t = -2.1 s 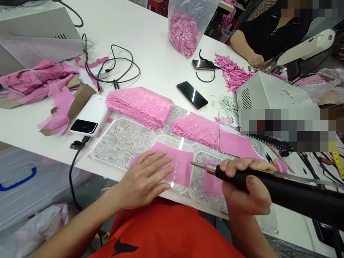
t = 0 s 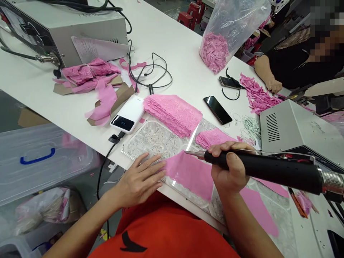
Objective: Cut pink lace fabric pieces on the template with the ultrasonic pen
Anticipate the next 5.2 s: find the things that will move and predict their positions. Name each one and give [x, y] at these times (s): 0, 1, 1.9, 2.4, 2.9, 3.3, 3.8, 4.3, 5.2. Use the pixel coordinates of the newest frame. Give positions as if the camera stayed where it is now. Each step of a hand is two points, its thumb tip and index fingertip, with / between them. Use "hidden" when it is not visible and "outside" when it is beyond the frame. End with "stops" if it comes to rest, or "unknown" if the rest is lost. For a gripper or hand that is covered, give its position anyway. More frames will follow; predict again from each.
black ultrasonic cutting pen: [262, 168] [245, 168] [230, 172] [236, 173] [292, 192] [273, 183] [239, 173] [233, 173] [222, 173]
left hand: [159, 180]/[167, 174] [153, 184]/[163, 175] [149, 187]/[160, 179] [149, 187]/[160, 179] [153, 182]/[163, 176] [152, 182]/[163, 177] stops
right hand: [227, 153]/[234, 150] [215, 157]/[220, 154] [202, 162]/[208, 158] [207, 161]/[212, 156] [286, 185]/[284, 168] [238, 168]/[240, 164] [209, 162]/[211, 156] [204, 162]/[208, 159] [193, 164]/[197, 160]

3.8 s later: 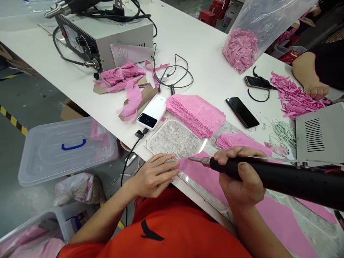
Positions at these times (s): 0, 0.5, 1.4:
black ultrasonic cutting pen: [277, 177] [270, 176] [258, 175]
right hand: [238, 162]/[241, 157] [233, 161]/[237, 160] [222, 163]/[226, 159]

